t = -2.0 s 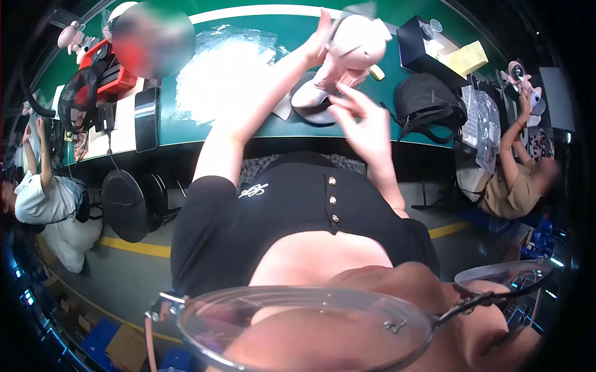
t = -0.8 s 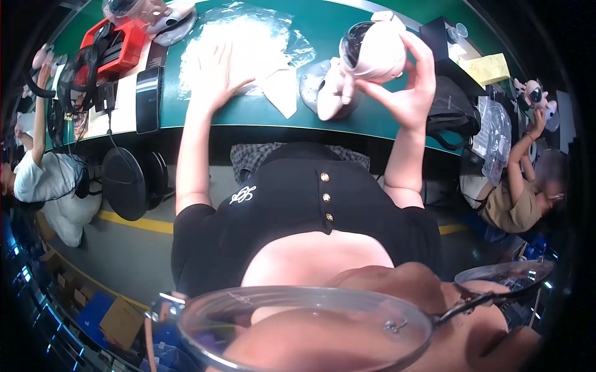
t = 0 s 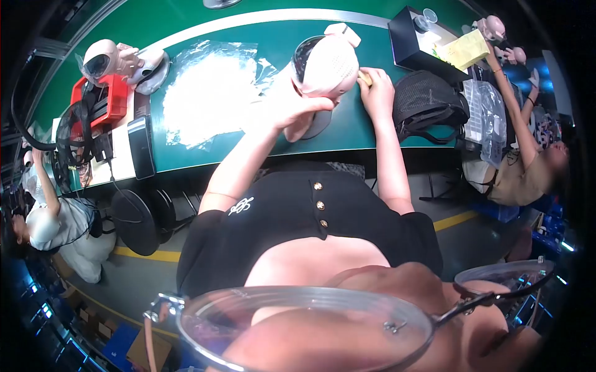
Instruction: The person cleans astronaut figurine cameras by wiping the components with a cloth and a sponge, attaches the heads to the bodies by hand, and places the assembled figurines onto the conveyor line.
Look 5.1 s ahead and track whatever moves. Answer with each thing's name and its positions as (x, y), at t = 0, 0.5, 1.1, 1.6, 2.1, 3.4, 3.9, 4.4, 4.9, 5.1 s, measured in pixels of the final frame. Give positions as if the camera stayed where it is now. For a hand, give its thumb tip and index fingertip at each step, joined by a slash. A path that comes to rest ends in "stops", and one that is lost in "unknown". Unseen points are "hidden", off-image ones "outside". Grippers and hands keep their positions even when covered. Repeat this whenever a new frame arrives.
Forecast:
pink astronaut figurine body with gray base: (307, 119) (299, 109) (303, 112) (297, 116) (295, 121) (299, 112) (303, 120) (302, 118) (302, 114) (296, 116)
pink astronaut head with black visor: (325, 65) (306, 62) stops
small yellow sponge: (365, 79) (349, 81) (348, 60) hidden hidden (364, 85) stops
white wiping cloth: (264, 135) (264, 135) (264, 135) (264, 135) (264, 135) (267, 148) (347, 57) (325, 128) (379, 92) (334, 74)
left hand: (333, 105)/(324, 66) (298, 101)/(295, 64) (303, 100)/(301, 69) (301, 98)/(298, 73) (318, 101)/(298, 57) (256, 149)/(257, 144) (309, 98)/(290, 59) (303, 106)/(291, 61) (308, 104)/(289, 56) (303, 99)/(289, 57)
right hand: (359, 82)/(364, 68) (339, 96)/(360, 77) (348, 69)/(360, 59) (340, 81)/(349, 74) (329, 88)/(338, 78) (291, 155)/(292, 148) (350, 63)/(349, 50) (344, 128)/(332, 124) (387, 83)/(394, 75) (331, 87)/(331, 78)

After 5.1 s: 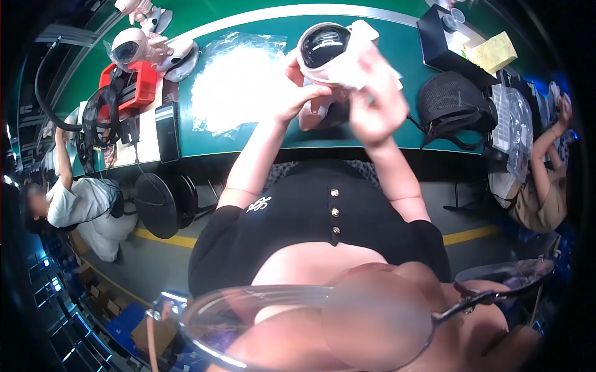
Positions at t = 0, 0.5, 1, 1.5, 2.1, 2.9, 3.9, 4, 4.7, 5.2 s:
pink astronaut figurine body with gray base: (321, 107) (324, 106) (322, 106) (325, 107) (337, 93) (333, 77) (333, 87) (333, 87) (336, 98) (337, 96)
pink astronaut head with black visor: (331, 53) (335, 51) (337, 55) (344, 49) (403, 43) (408, 36) (403, 30) (408, 29) (347, 55) (345, 56)
white wiping cloth: (359, 65) (387, 105) (386, 85) (373, 82) (381, 86) (378, 76) (388, 85) (401, 76) (394, 91) (379, 115)
left hand: (328, 90)/(316, 49) (332, 91)/(314, 42) (334, 96)/(316, 43) (347, 81)/(322, 34) (359, 96)/(355, 77) (350, 89)/(320, 46) (336, 106)/(334, 46) (333, 112)/(313, 44) (341, 107)/(328, 60) (332, 116)/(326, 62)
right hand: (356, 79)/(356, 69) (399, 88)/(400, 79) (391, 76)/(393, 61) (354, 79)/(377, 50) (431, 69)/(393, 36) (436, 50)/(397, 22) (441, 45)/(408, 25) (443, 43)/(422, 21) (397, 70)/(398, 66) (391, 100)/(398, 95)

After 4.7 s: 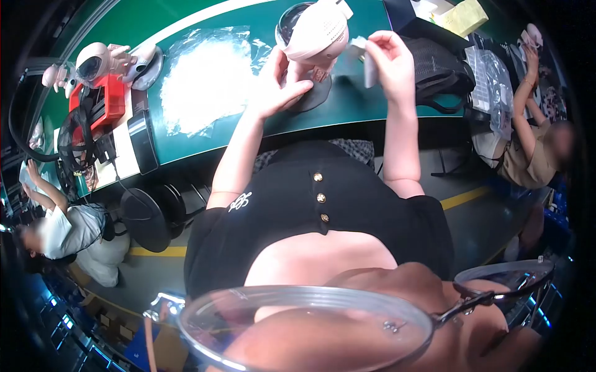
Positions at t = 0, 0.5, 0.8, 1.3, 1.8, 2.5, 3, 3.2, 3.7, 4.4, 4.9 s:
pink astronaut figurine body with gray base: (307, 76) (308, 75) (307, 74) (304, 71) (301, 75) (301, 75) (296, 81) (299, 82) (293, 74) (308, 69) (307, 69)
pink astronaut head with black visor: (313, 32) (311, 33) (309, 30) (304, 27) (301, 25) (301, 25) (308, 24) (308, 25) (298, 27) (299, 23) (302, 21)
pink astronaut figurine: (60, 76) (60, 76) (60, 76) (60, 76) (60, 76) outside (220, 21) (220, 21) (223, 11) stops
white wiping cloth: (366, 61) (352, 88) (321, 81) (320, 82) (314, 107) (312, 110) hidden hidden hidden hidden hidden
clear plastic film: hidden hidden hidden hidden hidden hidden (202, 12) (202, 13) outside stops
left hand: (313, 85)/(294, 40) (306, 95)/(292, 42) (319, 94)/(292, 40) (318, 85)/(291, 41) (258, 5)/outside outside (229, 29)/(223, 20) (233, 33)/(220, 18) (301, 94)/(272, 57) (307, 81)/(291, 45) (304, 100)/(293, 59)
right hand: (366, 41)/(367, 36) (364, 72)/(371, 66) (332, 75)/(325, 54) (319, 101)/(316, 79) (320, 126)/(310, 118) (328, 119)/(318, 110) (295, 95)/(305, 62) (295, 104)/(307, 74) (306, 106)/(311, 64) (313, 83)/(312, 52) (317, 98)/(324, 54)

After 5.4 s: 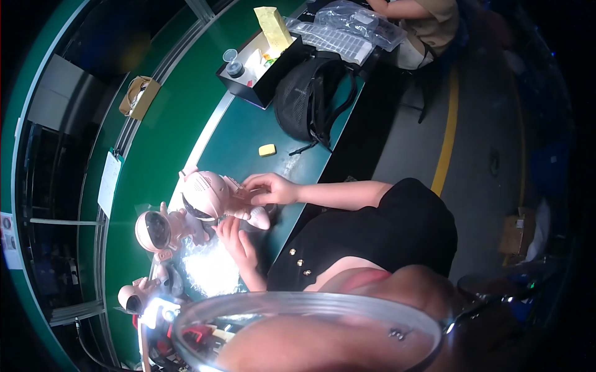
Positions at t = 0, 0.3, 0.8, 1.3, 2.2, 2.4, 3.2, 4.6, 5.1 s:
pink astronaut figurine body with gray base: (244, 205) (245, 206) (247, 205) (251, 206) (248, 214) (247, 210) (253, 195) (246, 205) (249, 200)
pink astronaut head with black visor: (206, 194) (206, 194) (210, 194) (209, 194) (214, 198) (210, 197) (218, 169) (203, 196) (206, 189)
white wiping cloth: hidden hidden hidden (284, 233) hidden hidden hidden (261, 224) (225, 191)
left hand: (244, 230)/(238, 217) (251, 237)/(215, 219) (275, 239)/(239, 214) (294, 235)/(266, 208) (269, 233)/(234, 233) (276, 231)/(235, 234) (277, 228)/(237, 231) (273, 244)/(243, 220) (235, 205)/(228, 192)
right hand: (254, 205)/(243, 195) (257, 215)/(244, 206) (265, 223)/(247, 207) (266, 217)/(250, 193) (268, 232)/(259, 231) (268, 231)/(261, 230) (254, 185)/(247, 184) (262, 223)/(242, 193) (268, 208)/(253, 189)

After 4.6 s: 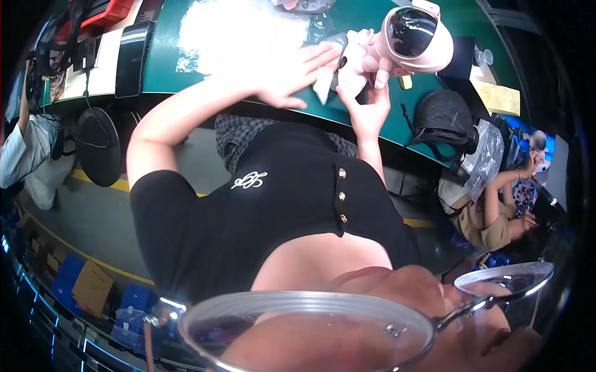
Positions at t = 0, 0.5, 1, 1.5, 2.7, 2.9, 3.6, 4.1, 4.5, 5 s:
pink astronaut figurine body with gray base: (357, 65) (358, 65) (355, 57) (355, 57) (426, 85) (415, 58) outside outside (515, 27) (515, 27)
pink astronaut head with black visor: (416, 39) (417, 39) (419, 39) (419, 39) (458, 59) (445, 39) hidden hidden hidden hidden
pink astronaut figurine: (303, 5) (303, 5) (303, 5) (303, 5) (303, 5) (303, 5) (303, 5) (303, 5) outside (393, 47)
white wiping cloth: (324, 80) (366, 35) (306, 77) (392, 57) (386, 94) stops
clear plastic film: outside outside outside outside outside outside outside outside outside (375, 15)
left hand: (303, 102)/(335, 61) (355, 51)/(367, 39) (306, 88)/(319, 86) (331, 75)/(332, 42) (399, 70)/(396, 38) (395, 54)/(382, 28) (296, 44)/(294, 26) outside outside (407, 29)/(417, 32)
right hand: (338, 88)/(374, 61) (357, 94)/(374, 71) (381, 87)/(374, 81) (404, 67)/(414, 58) (413, 61)/(496, 70) (408, 41)/(496, 67) outside outside outside (370, 71)/(408, 60)

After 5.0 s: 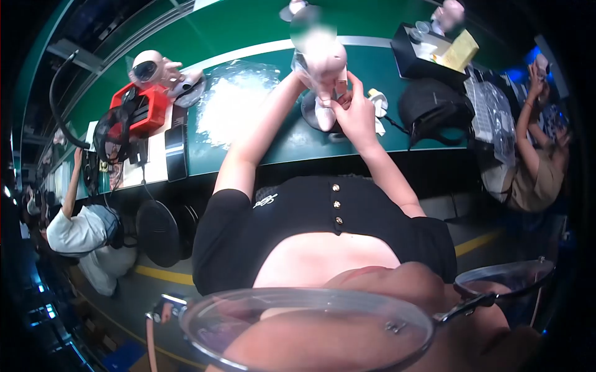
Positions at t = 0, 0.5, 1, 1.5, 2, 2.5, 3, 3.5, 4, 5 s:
pink astronaut figurine: (325, 74) (343, 75) (340, 76) (331, 71) (337, 64) (340, 69) (342, 75) stops
small yellow sponge: (373, 93) (373, 93) (373, 93) (373, 93) (373, 93) (373, 93) (373, 93) (382, 75) (362, 82) hidden
white wiping cloth: (377, 112) (377, 112) (377, 112) (377, 112) (377, 112) (377, 112) (373, 114) (389, 90) (389, 90) (379, 65)
clear plastic film: (303, 63) (326, 59) (322, 56) (185, 72) (247, 98) hidden hidden hidden hidden hidden
left hand: (329, 58)/(346, 54) (354, 88)/(319, 31) (344, 78)/(327, 37) (212, 84)/(191, 73) (270, 121)/(245, 103) (339, 83)/(325, 74) (330, 86)/(330, 72) (332, 83)/(334, 68) (339, 82)/(332, 61) (340, 89)/(330, 63)
right hand: (327, 101)/(348, 77) (339, 86)/(354, 42) (330, 84)/(351, 46) (318, 87)/(350, 49) (320, 92)/(357, 60) (344, 93)/(359, 69) (374, 115)/(378, 108) (385, 78)/(389, 69) (365, 77)/(373, 66) (382, 67)/(382, 59)

